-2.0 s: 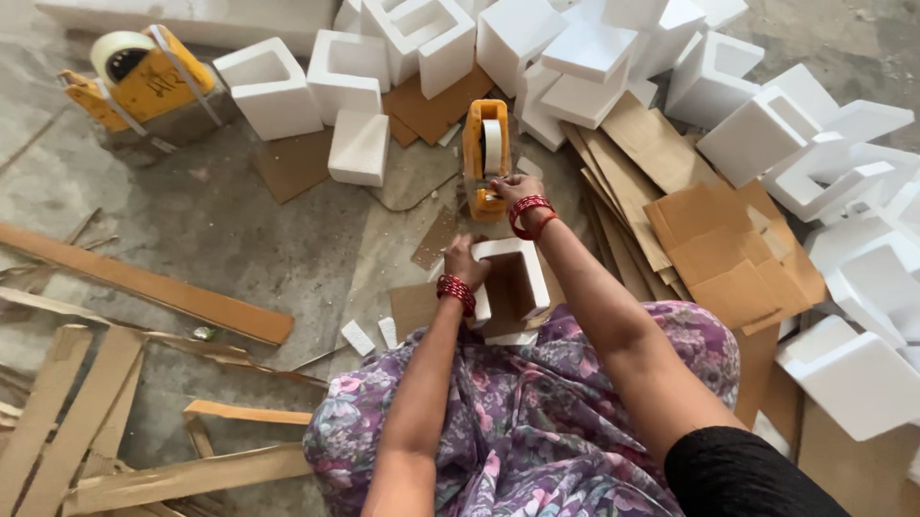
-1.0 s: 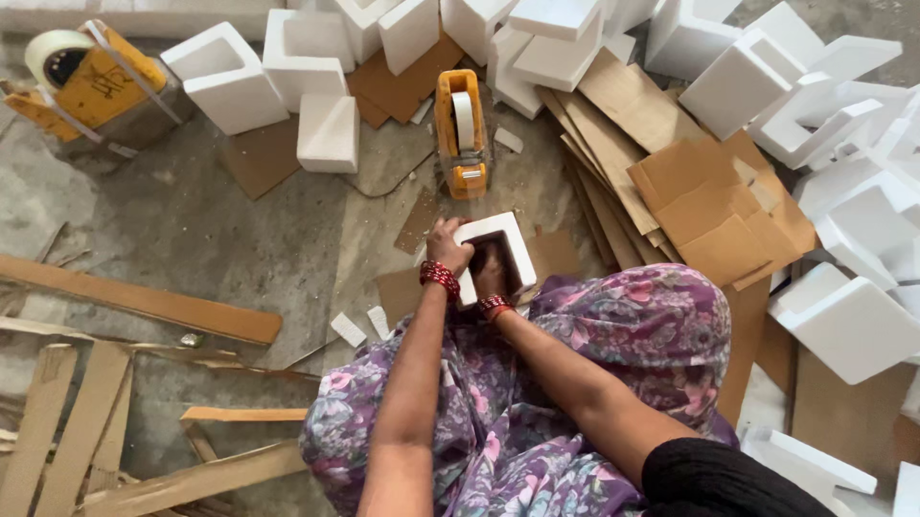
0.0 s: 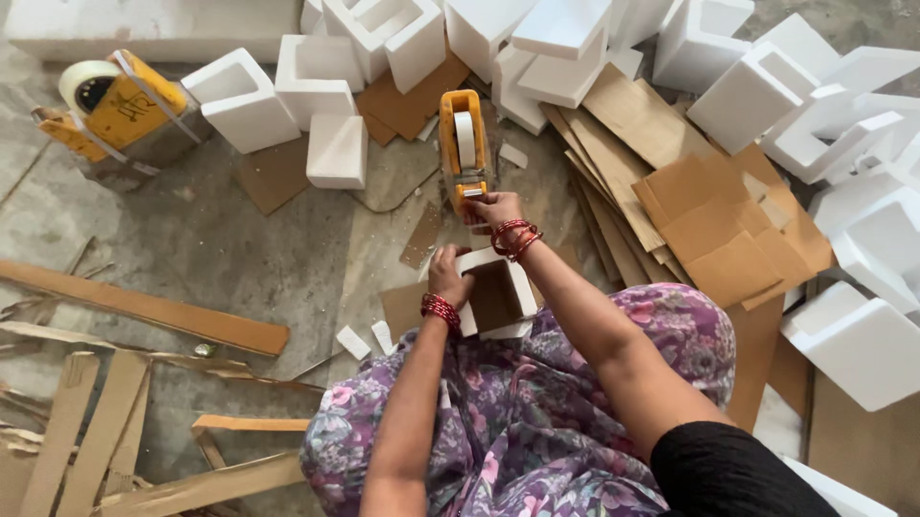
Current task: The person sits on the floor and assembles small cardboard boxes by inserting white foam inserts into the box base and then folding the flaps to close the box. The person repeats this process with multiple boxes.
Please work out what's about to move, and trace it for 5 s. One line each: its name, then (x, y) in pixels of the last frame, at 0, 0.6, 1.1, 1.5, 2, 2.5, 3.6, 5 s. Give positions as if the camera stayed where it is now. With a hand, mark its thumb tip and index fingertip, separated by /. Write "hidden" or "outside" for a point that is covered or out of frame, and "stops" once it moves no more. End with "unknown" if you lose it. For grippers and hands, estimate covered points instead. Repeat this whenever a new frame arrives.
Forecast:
foam insert wrapped in cardboard: (496, 292) (492, 304) (494, 334) (503, 337) (711, 141) hidden hidden hidden
white U-shaped foam insert: (561, 26) (561, 26) (561, 26) (561, 26) (561, 26) (561, 26) (696, 93) (502, 278)
tan cardboard strip: (474, 292) (474, 292) (474, 292) (474, 292) (474, 292) (474, 292) (465, 306) (499, 293)
left hand: (468, 272)/(465, 250) (477, 316)/(475, 297) (487, 353)/(483, 343) (488, 353)/(483, 341) (438, 322)/(416, 313) (489, 368)/(486, 332) (454, 310)/(453, 280) (440, 295)/(431, 267)
right hand: (471, 200)/(469, 200) (475, 266)/(481, 249) (458, 310)/(455, 264) (468, 274)/(470, 258) (618, 225)/(615, 196) (612, 120)/(624, 68) (718, 144)/(753, 120) (451, 281)/(473, 259)

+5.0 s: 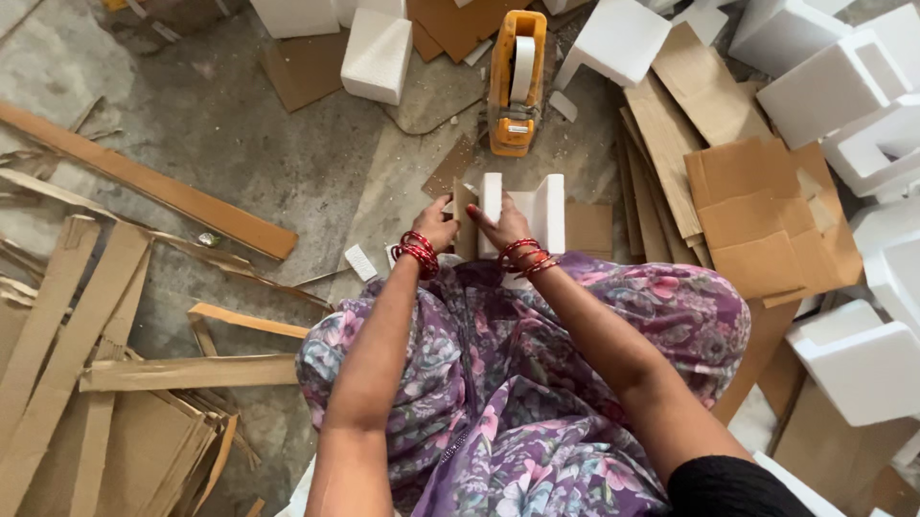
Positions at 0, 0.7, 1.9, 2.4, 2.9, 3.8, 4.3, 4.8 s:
white U-shaped foam insert: (523, 215) (508, 212) (496, 205) (485, 224) (492, 228) (491, 232) (508, 224) (506, 220)
tan cardboard strip: (517, 230) (514, 221) (474, 242) (484, 266) hidden hidden (512, 267) (512, 263)
left hand: (455, 223)/(450, 193) (487, 224)/(471, 191) (465, 228)/(440, 214) (461, 273)/(471, 193) (472, 282)/(481, 196) (475, 283)/(483, 207) (481, 275)/(494, 198) (480, 270)/(493, 198)
right hand: (470, 210)/(496, 192) (485, 204)/(475, 210) (538, 213)/(527, 162) (499, 195)/(457, 181) (521, 216)/(513, 156) (495, 219)/(502, 201) (776, 260)/(772, 244) (716, 224)/(794, 190)

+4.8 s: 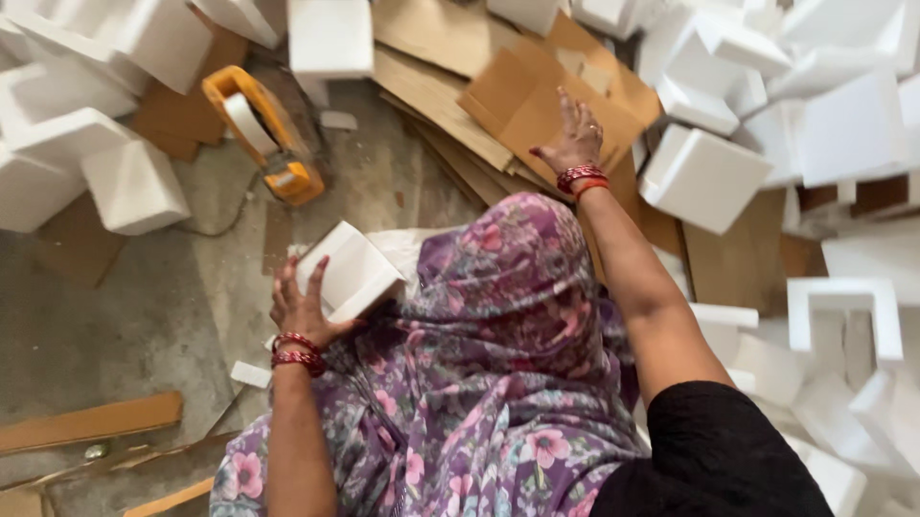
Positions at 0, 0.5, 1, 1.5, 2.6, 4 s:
white U-shaped foam insert: (346, 273) (350, 277) hidden hidden (372, 287) (363, 293)
tan cardboard strip: (382, 302) (392, 314) (402, 327) (411, 339) (411, 338) (397, 346)
orange-brown creased cardboard sheet: (532, 118) (485, 82) (354, 269) (357, 275) (371, 296) (364, 295)
left hand: (358, 327)/(323, 260) (364, 331)/(330, 261) (364, 325)/(336, 276) (325, 285)/(304, 274) (332, 285)/(321, 292) (331, 281)/(316, 266)
right hand: (533, 154)/(566, 92) (502, 91)/(511, 66) (370, 262)/(372, 256) (375, 262)/(372, 258) (383, 281)/(396, 267) (360, 264)/(340, 233)

